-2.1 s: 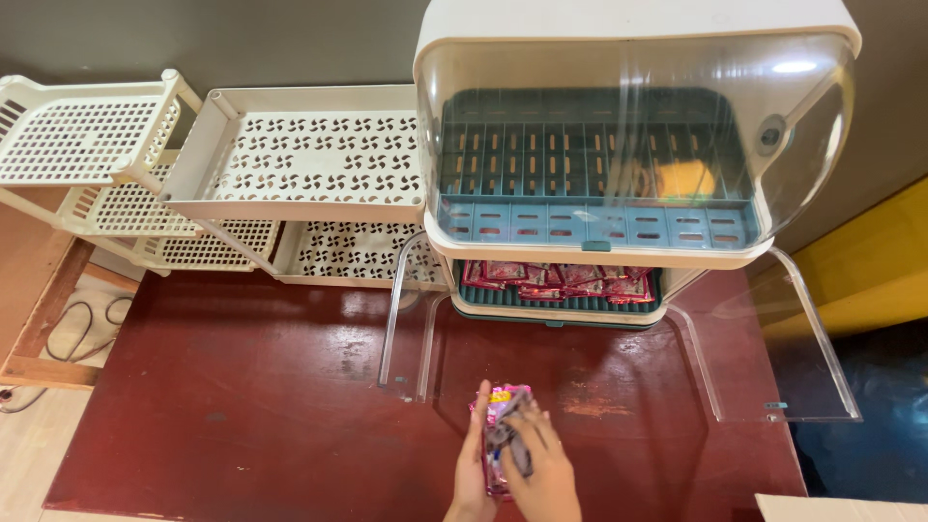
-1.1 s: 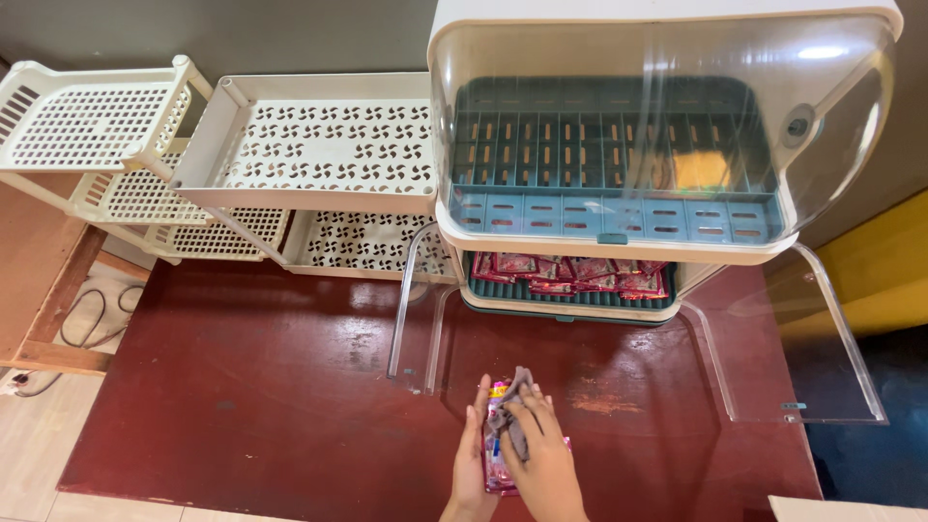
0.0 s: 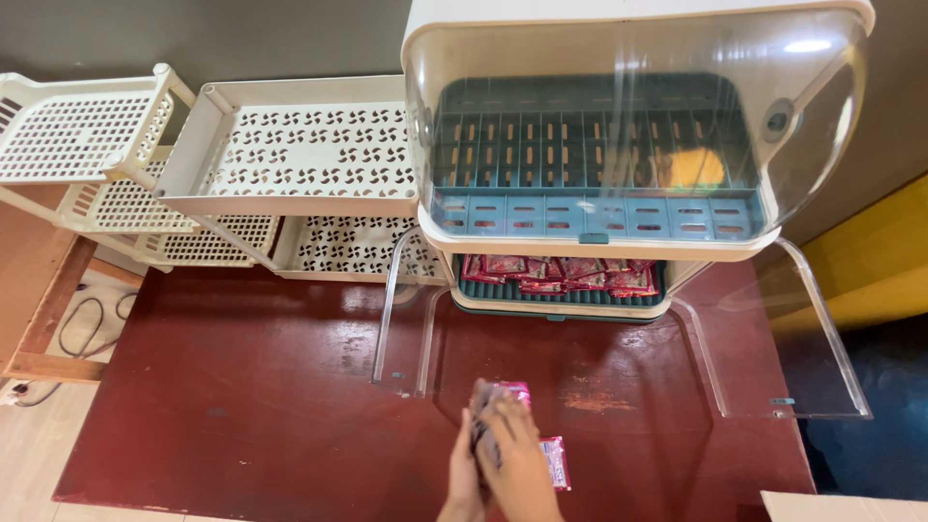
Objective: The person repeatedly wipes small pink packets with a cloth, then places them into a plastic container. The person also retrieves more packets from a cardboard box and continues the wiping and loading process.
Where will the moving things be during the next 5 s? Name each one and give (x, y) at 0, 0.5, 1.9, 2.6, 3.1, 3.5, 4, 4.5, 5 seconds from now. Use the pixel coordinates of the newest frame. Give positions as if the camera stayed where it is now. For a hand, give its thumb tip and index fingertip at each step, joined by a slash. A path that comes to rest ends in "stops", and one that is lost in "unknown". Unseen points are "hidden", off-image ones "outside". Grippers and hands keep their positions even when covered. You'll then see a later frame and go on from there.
grey cloth: (489, 421) (484, 439) (575, 405) (527, 414) (515, 415) (522, 432) (540, 400) (583, 398) (601, 424)
pink detergent packet: (505, 423) (498, 417) (526, 421) (519, 425) (523, 411) (513, 408) (523, 416) (542, 435) (518, 405)
left hand: (464, 408)/(498, 388) (457, 402)/(473, 371) (517, 421)/(507, 375) (512, 418)/(511, 375) (494, 407)/(504, 375) (489, 405)/(495, 373) (491, 392)/(512, 362) (527, 419)/(529, 383) (499, 393)/(530, 382)
right hand: (483, 443)/(487, 410) (477, 460)/(480, 428) (549, 410)/(567, 391) (522, 433)/(524, 392) (511, 439)/(511, 404) (522, 449)/(519, 417) (542, 424)/(542, 384) (577, 410)/(587, 385) (523, 439)/(526, 412)

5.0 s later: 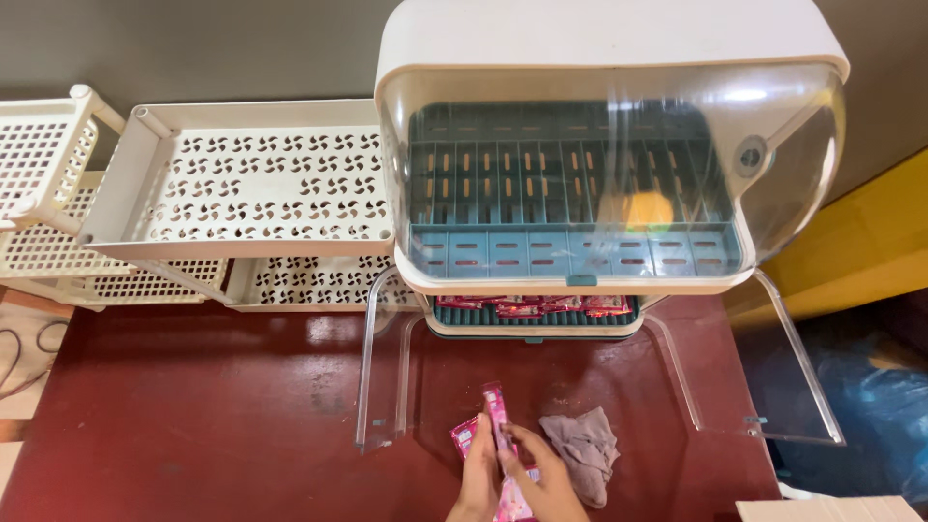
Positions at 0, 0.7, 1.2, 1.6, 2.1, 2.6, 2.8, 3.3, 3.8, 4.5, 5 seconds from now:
pink detergent packet: (499, 425) (560, 347) hidden hidden hidden hidden hidden hidden hidden hidden hidden
left hand: (479, 414)/(510, 400) (535, 357)/(531, 330) (544, 343)/(542, 336) (526, 366)/(520, 340) (534, 401)/(536, 371) (597, 475)/(614, 446) (633, 520)/(655, 492) outside outside outside outside
right hand: (505, 459)/(507, 431) (584, 370)/(589, 340) (582, 336)/(585, 322) (573, 370)/(583, 350) (593, 465)/(600, 440) outside outside outside outside outside outside

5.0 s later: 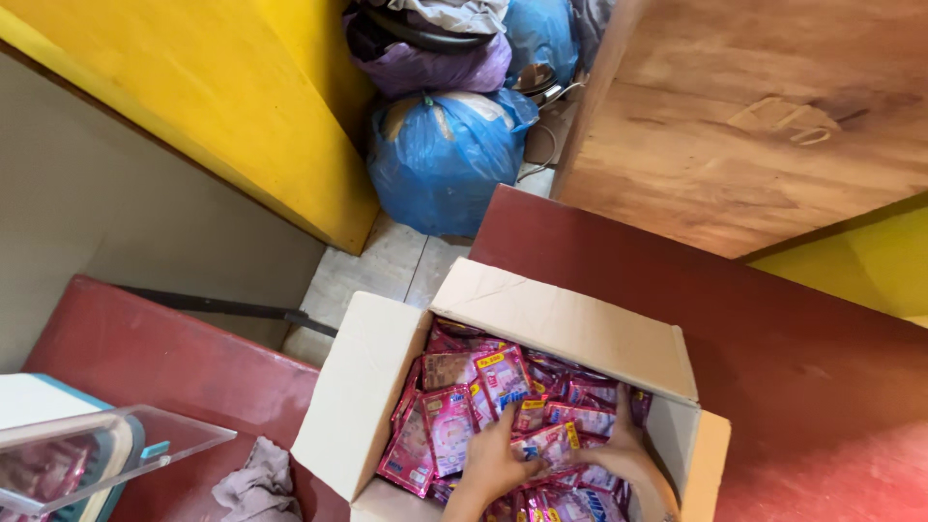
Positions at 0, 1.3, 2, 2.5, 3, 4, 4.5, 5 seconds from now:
bunch of pink packets: (551, 435) (529, 414) (399, 472) outside outside outside stops
left hand: (539, 465)/(511, 402) (511, 434)/(471, 364) (387, 508)/(328, 448) outside outside outside outside outside
right hand: (565, 458)/(627, 385) (553, 430)/(575, 369) (438, 466)/(441, 381) outside outside outside outside (343, 479)/(296, 456)

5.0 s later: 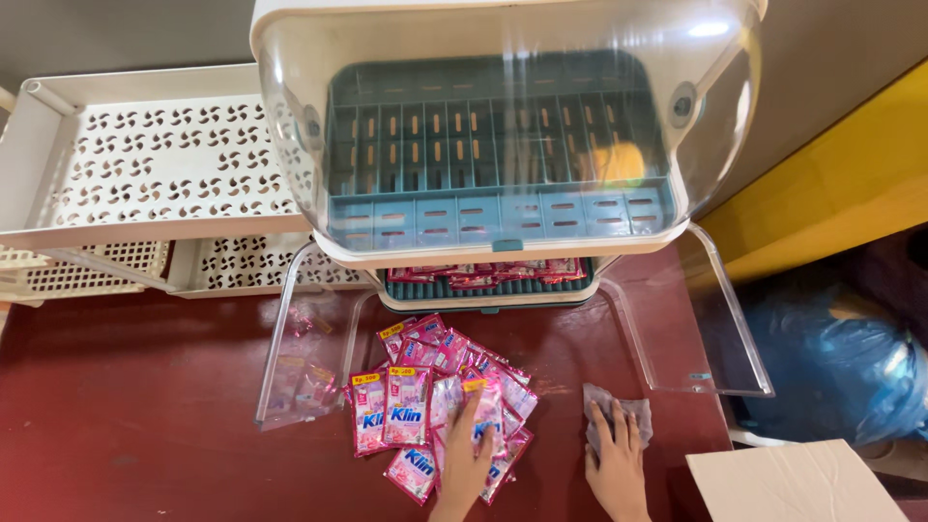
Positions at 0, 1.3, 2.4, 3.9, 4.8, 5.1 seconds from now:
small stack of pink packets: hidden hidden hidden outside outside (576, 452)
left hand: (492, 428)/(478, 393) (597, 499)/(604, 449) outside outside (677, 519)/(675, 464) (563, 448)/(538, 399)
right hand: (587, 448)/(593, 401) outside/(700, 499) outside outside outside/(735, 511) (568, 490)/(601, 438)

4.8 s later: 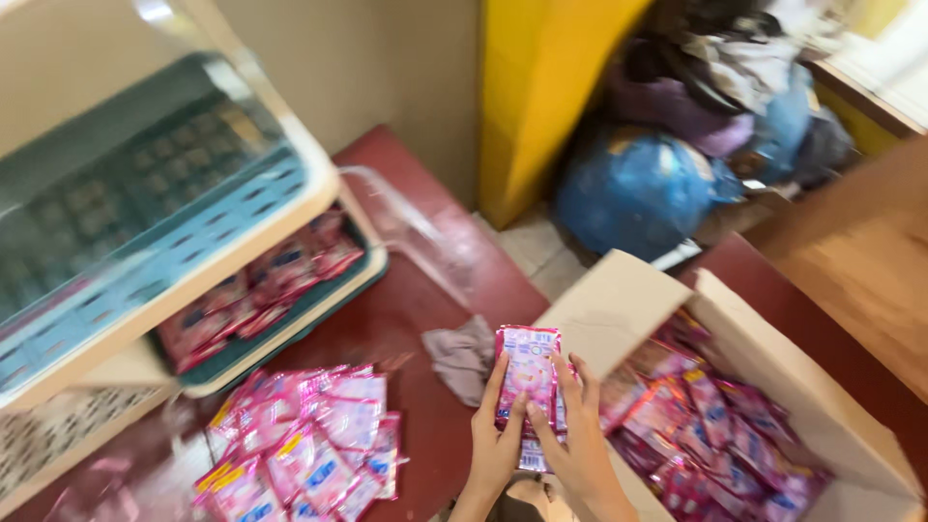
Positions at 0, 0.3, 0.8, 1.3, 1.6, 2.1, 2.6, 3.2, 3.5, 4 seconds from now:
grey cloth: (458, 357) (458, 357) (458, 357) (485, 343) (461, 348) (425, 355) (364, 439) (323, 478) (314, 434) (325, 431)
small stack of pink packets: (529, 394) (403, 406) (337, 433) (371, 429) (402, 379) stops
pink detergent packet: hidden hidden hidden hidden (449, 403) (411, 404) (373, 415) (326, 438) (347, 447) (352, 458)
left hand: (525, 396)/(506, 354) (413, 406)/(376, 379) (354, 451)/(314, 428) (398, 430)/(384, 410) (459, 414)/(455, 384) (416, 426)/(380, 384) (332, 436)/(337, 393) (306, 457)/(290, 416) (320, 455)/(313, 413) (305, 468)/(316, 415)
right hand: (535, 409)/(556, 360) (440, 435)/(439, 375) (383, 459)/(360, 417) (481, 382)/(474, 333) (485, 370)/(473, 328) (426, 357)/(419, 324) (380, 465)/(369, 443) (339, 483)/(332, 465) (337, 438)/(328, 411) (348, 445)/(333, 405)

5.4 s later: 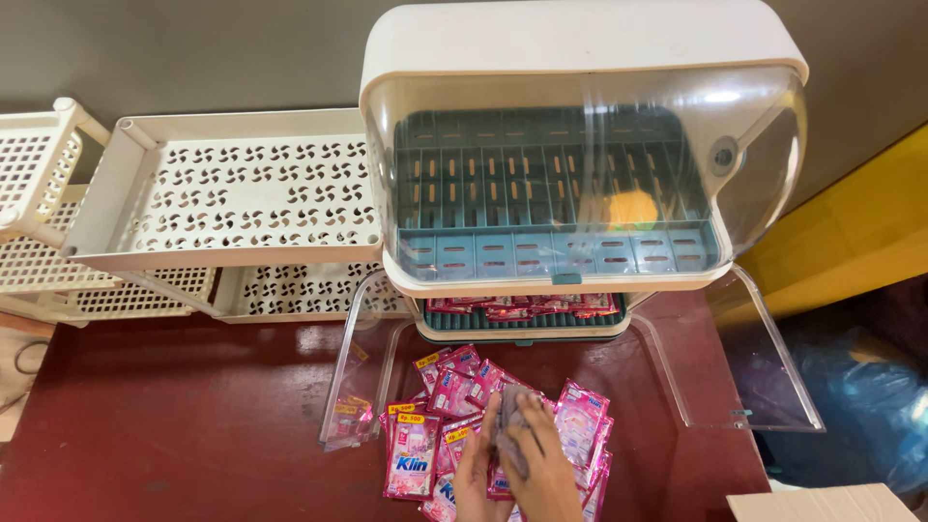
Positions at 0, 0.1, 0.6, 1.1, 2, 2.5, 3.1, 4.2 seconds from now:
grey cloth: (515, 425) (504, 446) (527, 422) (513, 416) (513, 438) (542, 440) (477, 463) (496, 432)
pink detergent packet: (508, 449) (513, 434) (512, 451) (510, 459) (487, 450) (483, 454) (480, 448) (496, 443)
left hand: (468, 430)/(497, 400) (465, 430)/(490, 397) (468, 430)/(493, 394) (478, 436)/(482, 401) (471, 431)/(464, 399) (478, 441)/(462, 400) (444, 430)/(459, 396) (458, 422)/(484, 393)
right hand: (504, 448)/(511, 428) (490, 465)/(499, 448) (516, 439)/(532, 395) (508, 434)/(512, 398) (491, 455)/(515, 423) (525, 444)/(532, 421) (469, 484)/(475, 447) (490, 458)/(494, 436)

